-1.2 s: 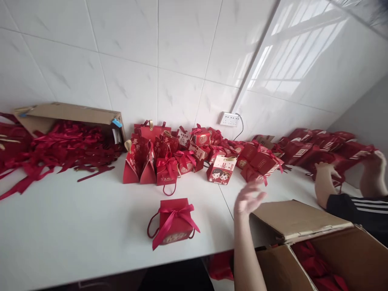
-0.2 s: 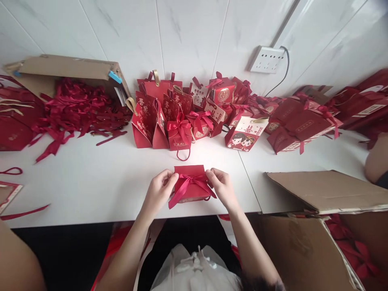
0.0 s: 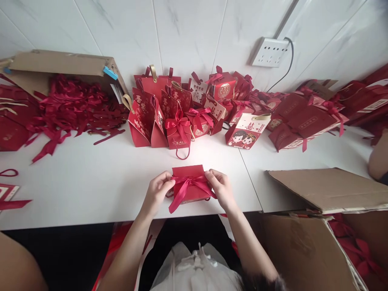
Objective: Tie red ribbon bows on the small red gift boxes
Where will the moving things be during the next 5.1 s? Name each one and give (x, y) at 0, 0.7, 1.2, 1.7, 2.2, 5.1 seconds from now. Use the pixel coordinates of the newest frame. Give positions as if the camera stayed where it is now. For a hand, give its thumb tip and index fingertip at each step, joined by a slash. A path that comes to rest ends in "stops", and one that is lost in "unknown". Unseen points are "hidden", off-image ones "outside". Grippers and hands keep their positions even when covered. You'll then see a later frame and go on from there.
left hand: (175, 179)/(169, 187) (175, 178)/(168, 190) (176, 178)/(169, 190) (175, 179)/(169, 191) (175, 178)/(169, 190) (182, 175)/(174, 187)
right hand: (205, 170)/(212, 184) (205, 170)/(210, 184) (205, 171)/(208, 184) (203, 173)/(203, 186) (203, 174)/(203, 187) (193, 195)/(188, 209)

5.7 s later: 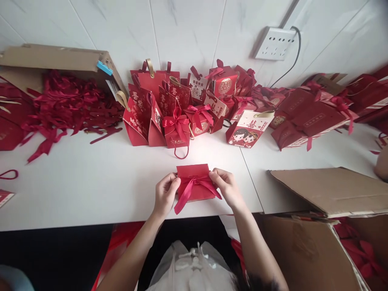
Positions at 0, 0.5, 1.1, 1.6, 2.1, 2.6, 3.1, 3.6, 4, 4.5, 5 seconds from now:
red gift box with round gold emblem and ribbon bow: (195, 183) (195, 182) (196, 186) (197, 187) (201, 186) (209, 192) (248, 267) outside hidden outside outside
left hand: (179, 178)/(171, 190) (186, 191)/(177, 199) (183, 195)/(177, 203) (177, 183)/(175, 193) (190, 176)/(186, 180) (210, 206)/(209, 212) outside unknown
right hand: (208, 171)/(218, 184) (211, 181)/(218, 190) (219, 189)/(221, 200) (227, 184)/(229, 173) (208, 203)/(215, 166) (208, 211)/(233, 177) (234, 273)/(309, 267) outside unknown

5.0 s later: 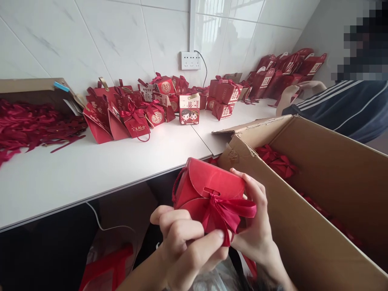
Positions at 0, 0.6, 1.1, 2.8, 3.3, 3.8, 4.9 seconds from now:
red gift box with round gold emblem and ribbon bow: (210, 196) (296, 177) outside hidden hidden hidden hidden
red gift box with gold lettering and ribbon bow: (137, 124) (137, 124) (137, 124) (137, 124) (137, 124) (143, 130) (150, 150)
left hand: (217, 224)/(213, 234) (233, 158)/(240, 156) (259, 160)/(263, 158) (215, 145)/(221, 134) (121, 135)/(122, 133) (119, 132)/(121, 132) (146, 142)/(145, 142)
right hand: (211, 220)/(245, 176) (325, 183)/(274, 177) outside (287, 142)/(288, 137) (140, 128)/(144, 121) (134, 138)/(150, 119) (157, 141)/(165, 153)

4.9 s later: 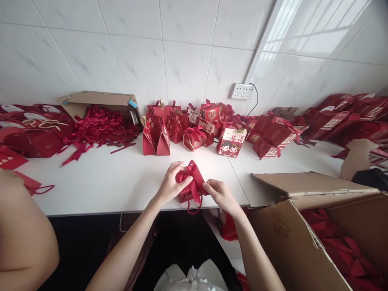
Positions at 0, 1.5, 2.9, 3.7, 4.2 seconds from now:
left hand: (189, 176)/(188, 173) (184, 171)/(179, 176) (174, 175)/(172, 177) (192, 177)/(197, 178) (193, 175)/(194, 178)
right hand: (202, 182)/(205, 194) (202, 172)/(202, 171) (216, 173)/(216, 175) (198, 204)/(208, 221) (181, 195)/(182, 211)

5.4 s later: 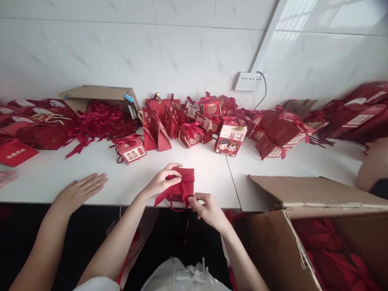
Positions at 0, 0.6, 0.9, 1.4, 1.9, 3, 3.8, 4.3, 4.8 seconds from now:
red gift box with gold lettering and ribbon bow: (181, 185) (181, 187) (175, 190) (177, 188) (178, 185) (178, 186) (203, 192) (218, 198) (269, 227)
left hand: (181, 178)/(182, 181) (181, 179)/(183, 178) (92, 189)/(108, 189) (163, 182)/(164, 175) (166, 177)/(159, 187) (165, 182)/(163, 184) (198, 219)/(200, 224) (213, 228)/(216, 233) (257, 260)/(263, 272)
right hand: (188, 196)/(191, 209) (189, 175)/(197, 186) (189, 179)/(196, 190) (188, 179)/(196, 191) (188, 179)/(194, 192) (179, 204)/(192, 167) (203, 211)/(232, 185) (217, 219)/(254, 194) (259, 246)/(336, 241)

